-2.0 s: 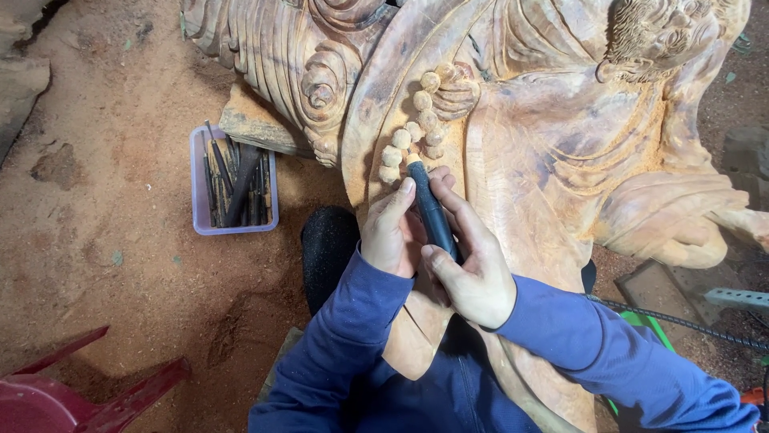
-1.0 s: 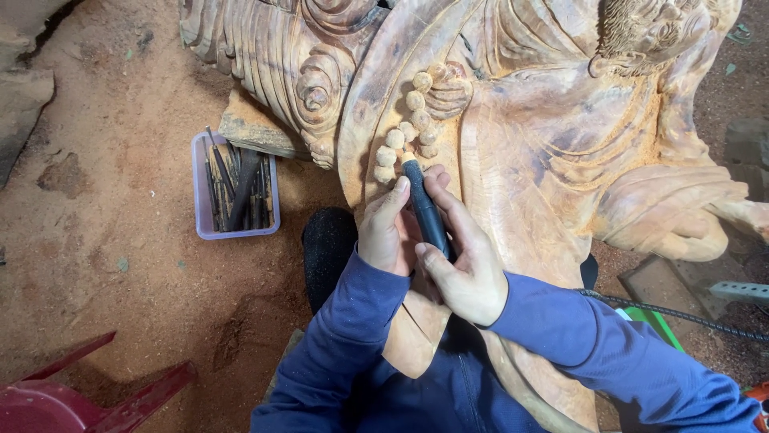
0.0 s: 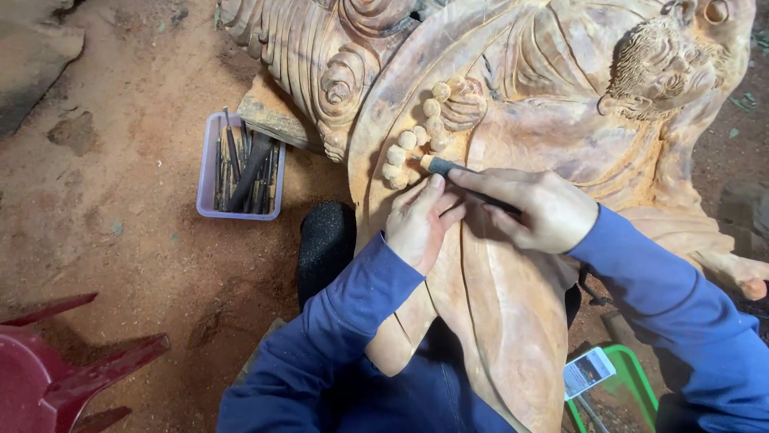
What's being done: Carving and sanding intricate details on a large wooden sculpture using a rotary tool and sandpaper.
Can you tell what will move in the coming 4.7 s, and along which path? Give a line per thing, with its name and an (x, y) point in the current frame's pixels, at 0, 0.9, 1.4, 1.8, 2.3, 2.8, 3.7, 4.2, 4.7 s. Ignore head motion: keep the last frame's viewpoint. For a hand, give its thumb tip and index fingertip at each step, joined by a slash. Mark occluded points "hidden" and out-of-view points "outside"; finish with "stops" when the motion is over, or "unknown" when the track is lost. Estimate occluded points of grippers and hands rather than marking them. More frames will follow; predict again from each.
dark handheld rotary carving tool: (477, 188) (472, 185) (485, 185) (482, 167) (476, 163) (475, 165) (464, 205) (453, 209) (454, 214)
left hand: (442, 173)/(455, 166) (435, 168)/(444, 161) (454, 174)/(461, 169) (446, 169)/(457, 164) (442, 167)/(450, 157) (442, 166)/(452, 157) (437, 181)/(447, 172) (422, 185)/(438, 176) (424, 189)/(435, 177)
right hand: (483, 206)/(451, 176) (475, 199)/(443, 167) (499, 204)/(467, 176) (508, 188)/(456, 165) (502, 181)/(453, 162) (501, 180)/(454, 161) (472, 230)/(446, 184) (462, 230)/(437, 189) (459, 235)/(434, 187)

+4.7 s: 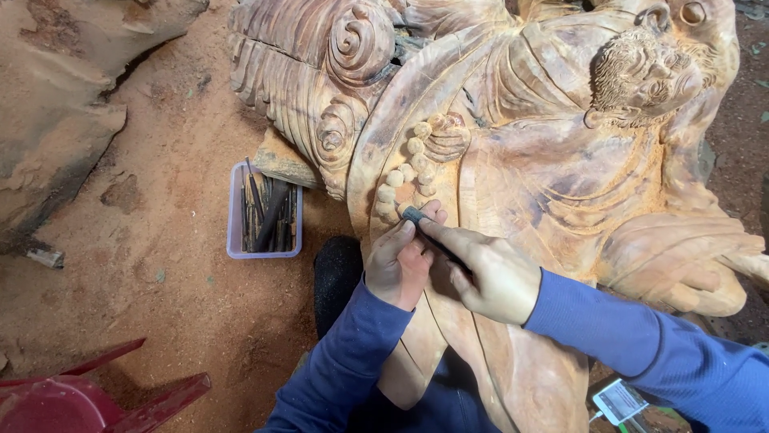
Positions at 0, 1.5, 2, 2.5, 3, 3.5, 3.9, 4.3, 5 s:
dark handheld rotary carving tool: (443, 245) (442, 247) (439, 246) (439, 244) (440, 246) (461, 253) (458, 224) (461, 223) (451, 219)
left hand: (414, 223)/(424, 210) (417, 223)/(421, 209) (420, 225)/(421, 209) (419, 226)/(420, 209) (416, 229)/(419, 210) (435, 231)/(440, 217) (429, 212)/(438, 215) (436, 208)/(452, 216) (415, 215)/(424, 230)
right hand: (448, 266)/(418, 222) (447, 266)/(422, 228) (445, 267)/(421, 233) (447, 268)/(421, 238) (448, 268)/(420, 238) (466, 279)/(436, 233) (469, 239)/(431, 207) (463, 239)/(416, 210) (463, 241)/(420, 210)

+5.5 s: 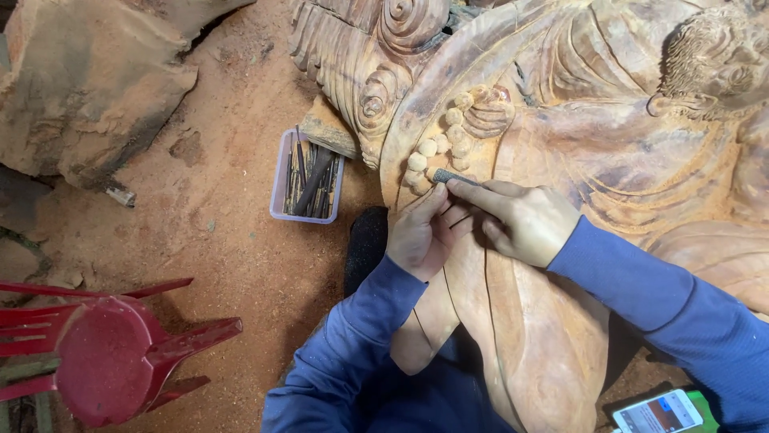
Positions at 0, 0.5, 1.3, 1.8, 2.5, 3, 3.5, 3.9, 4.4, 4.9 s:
dark handheld rotary carving tool: (473, 191) (476, 199) (464, 223) (454, 227) (452, 231) (453, 231) (452, 228) (451, 227) (448, 227) (433, 234)
left hand: (447, 183)/(448, 192) (449, 187)/(451, 187) (441, 191)/(443, 184) (437, 190)/(445, 177) (437, 193)/(444, 178) (433, 193)/(450, 180) (425, 180)/(443, 167) (431, 193)/(442, 179) (427, 192)/(443, 180) (409, 206)/(431, 189)
right hand: (490, 224)/(452, 186) (492, 230)/(457, 193) (451, 242)/(437, 194) (441, 245)/(428, 196) (444, 247)/(431, 201) (447, 249)/(434, 205) (446, 249)/(432, 206) (442, 249)/(429, 206) (442, 248)/(428, 207) (425, 253)/(404, 215)

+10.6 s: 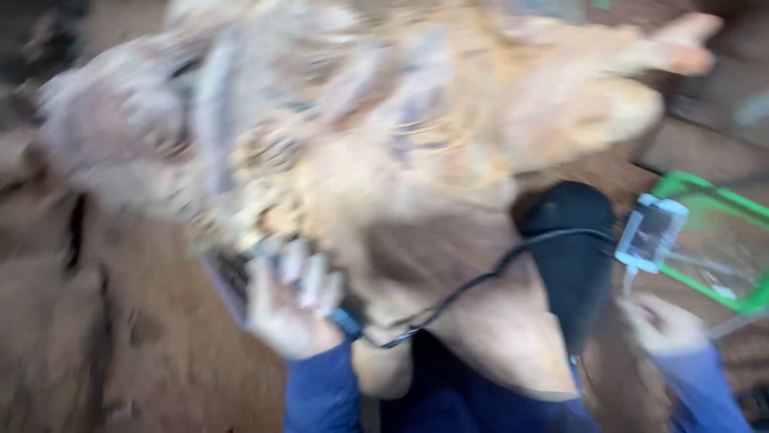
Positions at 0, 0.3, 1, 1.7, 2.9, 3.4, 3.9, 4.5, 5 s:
dark handheld rotary carving tool: (306, 289) (356, 292) (298, 248) (300, 247) (306, 251) (305, 252) (302, 254) stops
left hand: (255, 266)/(268, 261) (292, 266)/(338, 242) (255, 241)/(261, 236) (259, 245)/(274, 246) (268, 249)/(278, 227) (269, 250)/(280, 227) (268, 250)/(278, 229) (261, 250)/(265, 235) (268, 251)/(270, 234)
right hand: (627, 311)/(621, 308) (522, 403)/(520, 316) (322, 260)/(276, 239) (315, 259)/(273, 241) (313, 265)/(276, 247) (313, 265)/(277, 248) (307, 266)/(272, 255) stops

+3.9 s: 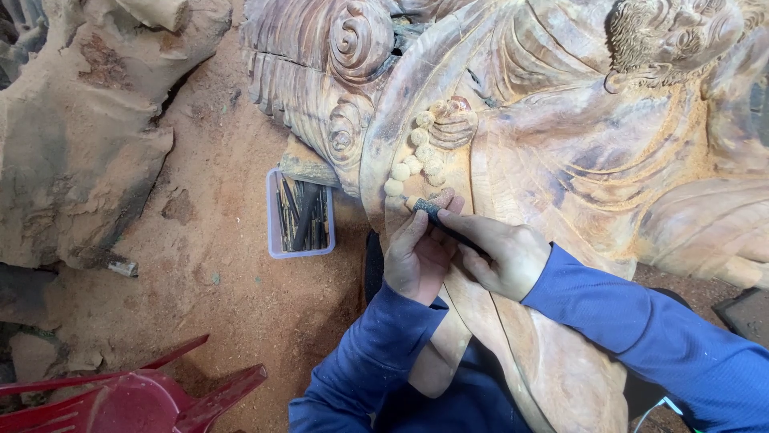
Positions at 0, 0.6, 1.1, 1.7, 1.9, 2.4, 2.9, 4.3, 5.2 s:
dark handheld rotary carving tool: (457, 232) (457, 233) (456, 234) (470, 251) (469, 245) (453, 226) (453, 228) (454, 223) (447, 235)
left hand: (423, 211)/(440, 197) (424, 208)/(434, 198) (424, 212)/(433, 198) (438, 222)/(448, 215) (436, 228)/(442, 225) (419, 205)/(429, 198) (421, 205)/(432, 195) (420, 206)/(434, 196) (419, 215)/(431, 204)
right hand: (460, 245)/(438, 218) (460, 245)/(437, 219) (460, 244)/(439, 221) (476, 269)/(456, 229) (471, 264)/(449, 217) (455, 247)/(437, 220) (453, 246)/(436, 223) (445, 239)/(424, 211) (457, 257)/(417, 213)

